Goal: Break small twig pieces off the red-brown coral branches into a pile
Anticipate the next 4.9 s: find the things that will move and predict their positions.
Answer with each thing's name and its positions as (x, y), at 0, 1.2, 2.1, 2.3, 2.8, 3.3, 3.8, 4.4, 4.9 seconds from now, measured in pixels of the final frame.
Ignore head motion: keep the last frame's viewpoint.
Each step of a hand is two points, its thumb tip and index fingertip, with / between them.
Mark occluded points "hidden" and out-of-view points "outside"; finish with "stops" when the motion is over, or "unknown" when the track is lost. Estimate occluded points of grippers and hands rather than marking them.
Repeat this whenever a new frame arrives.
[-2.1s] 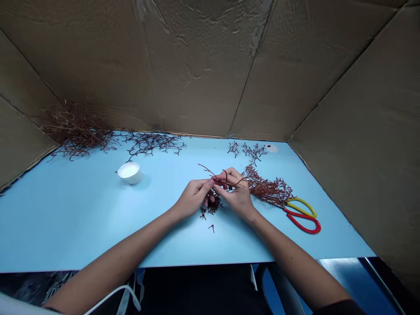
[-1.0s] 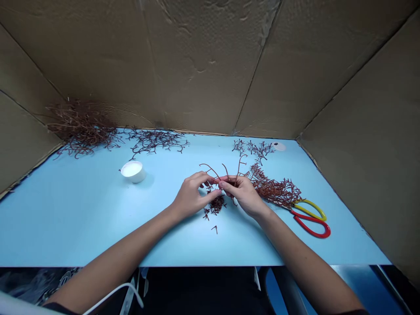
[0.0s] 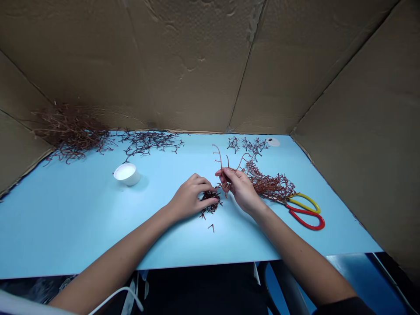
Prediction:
bare forked red-brown coral stem: (225, 168) (218, 176) (220, 172) (219, 171) (236, 161) (181, 159) (67, 81) hidden hidden
left hand: (217, 199)/(217, 194) (213, 193)/(205, 200) (215, 195)/(214, 196) (216, 190)/(215, 197) (222, 208)/(216, 217) (216, 198)/(206, 199) (213, 191)/(206, 194) (213, 194)/(207, 196) (213, 188)/(203, 195)
right hand: (223, 167)/(216, 175) (217, 194)/(219, 198) (213, 184)/(217, 186) (212, 184)/(217, 187) (228, 179)/(232, 186) (172, 169)/(183, 167) (65, 90)/(77, 91) outside/(17, 61) (101, 159)/(120, 159)

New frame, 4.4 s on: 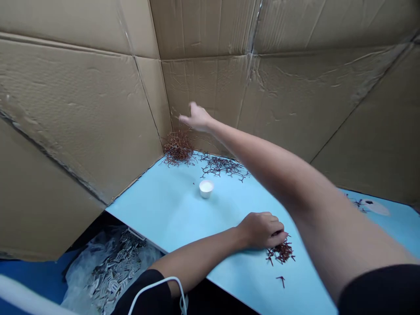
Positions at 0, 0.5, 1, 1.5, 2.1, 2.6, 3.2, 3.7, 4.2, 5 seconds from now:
tangled bunch of red-brown coral branches: (401, 266) (401, 266) (341, 245) (403, 233) (353, 220) (318, 196) (358, 197) outside outside (376, 250)
red-brown coral branch with small twigs: hidden hidden hidden hidden hidden hidden (269, 173) (259, 176) (263, 192) (310, 203)
left hand: (286, 238)/(276, 237) (291, 232)/(274, 234) (281, 224)/(283, 222) (280, 222)/(283, 223) (316, 215)/(308, 196) (296, 174)/(281, 166) (254, 165)/(250, 161) (246, 172)/(245, 171) (252, 176)/(249, 177) (308, 204)/(287, 184)
right hand: (183, 117)/(189, 113) (241, 181)/(243, 182) (359, 266)/(354, 253) outside (394, 219)/(380, 224) (318, 192)/(320, 185) (401, 198)/(415, 189) outside outside (308, 208)/(296, 209)

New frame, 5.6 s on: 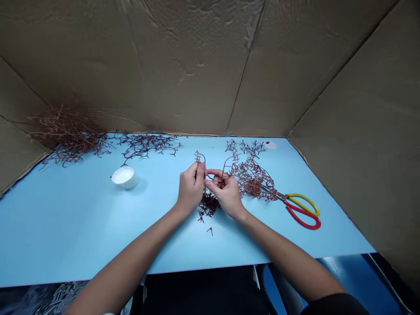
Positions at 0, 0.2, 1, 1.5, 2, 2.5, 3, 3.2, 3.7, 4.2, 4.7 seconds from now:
red-brown coral branch with small twigs: (215, 173) (222, 174) (225, 174) (222, 173) (222, 172) (238, 172) (233, 172) (233, 173) (236, 172) (229, 171) (224, 175)
left hand: (207, 163)/(205, 179) (215, 167)/(208, 182) (216, 170)/(212, 185) (222, 178)/(216, 182) (221, 182)/(217, 190) (227, 180)/(215, 193) (220, 202)/(213, 205) (220, 197)/(213, 202) (219, 182)/(221, 189) (225, 184)/(222, 186) (221, 174)/(213, 186)
right hand: (205, 181)/(206, 175) (209, 182)/(210, 182) (224, 172)/(225, 182) (220, 173)/(218, 179) (221, 171)/(221, 179) (234, 165)/(236, 177) (231, 166)/(229, 175) (232, 166)/(230, 174) (234, 164)/(231, 172) (229, 169)/(225, 176) (215, 182)/(219, 175)

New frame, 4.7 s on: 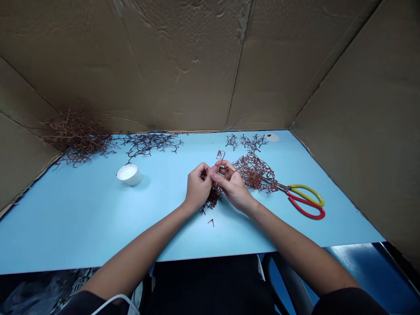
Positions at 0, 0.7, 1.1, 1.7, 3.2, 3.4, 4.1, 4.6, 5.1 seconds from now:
red-brown coral branch with small twigs: (220, 167) (223, 165) (225, 166) (220, 165) (220, 166) (237, 160) (228, 168) (225, 164) (226, 164)
left hand: (218, 166)/(211, 178) (218, 167)/(213, 165) (222, 170)/(215, 177) (222, 170)/(216, 181) (218, 179)/(217, 190) (219, 177)/(211, 191) (223, 188)/(209, 182) (224, 175)/(216, 186) (227, 175)/(216, 188)
right hand: (211, 174)/(216, 167) (215, 167)/(220, 161) (217, 168)/(221, 165) (215, 168)/(217, 169) (216, 172)/(217, 168) (232, 160)/(235, 159) (222, 163)/(225, 161) (221, 165)/(224, 163) (229, 164)/(230, 165)

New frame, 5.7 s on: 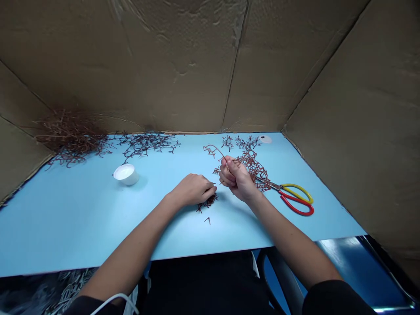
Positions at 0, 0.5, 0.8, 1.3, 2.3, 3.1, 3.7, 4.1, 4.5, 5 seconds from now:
red-brown coral branch with small twigs: (224, 160) (219, 167) (217, 169) (217, 173) (224, 179) (222, 190) (229, 194) (233, 202) (236, 197) (231, 192)
left hand: (214, 189)/(204, 197) (220, 187)/(205, 185) (215, 168)/(210, 166) (216, 177)/(199, 189) (209, 200)/(207, 189) (228, 185)/(224, 187) (217, 190)/(204, 199) (202, 185)/(190, 199) (202, 184)/(195, 196) (204, 182)/(203, 194)
right hand: (226, 160)/(226, 168) (220, 165)/(221, 176) (217, 170)/(220, 181) (217, 171)/(230, 184) (217, 188)/(226, 192) (219, 198)/(226, 207) (216, 191)/(236, 196) (223, 198)/(245, 203) (223, 194)/(242, 200) (220, 185)/(226, 199)

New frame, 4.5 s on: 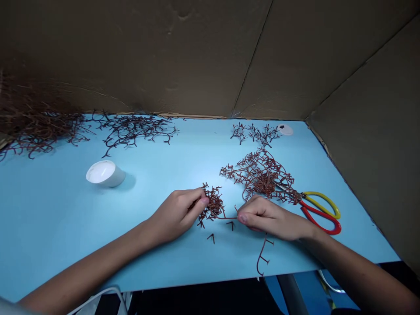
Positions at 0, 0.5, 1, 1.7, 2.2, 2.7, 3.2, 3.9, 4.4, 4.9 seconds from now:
red-brown coral branch with small twigs: (258, 231) (253, 226) (247, 235) (220, 190) (218, 194) (238, 207) (264, 227) stops
scissors with red and yellow handles: (311, 207) (311, 207) (311, 207) (311, 207) (311, 207) (311, 207) (311, 207) (308, 201) (305, 200) (325, 212)
left hand: (206, 198)/(196, 213) (209, 196)/(206, 209) (200, 184)/(201, 206) (215, 200)/(221, 211) (219, 212)/(219, 198) (212, 203)/(217, 212) (211, 209)/(219, 211) (210, 214)/(219, 213) (209, 213)/(220, 211) (208, 213)/(217, 218)
right hand: (235, 218)/(260, 225) (234, 207)/(239, 221) (228, 220)/(235, 227) (219, 198)/(216, 198) (222, 198)/(219, 199) (228, 197)/(228, 195) (251, 211)/(258, 203) (312, 212)/(302, 200) (317, 216)/(308, 204) (326, 222)/(335, 223)

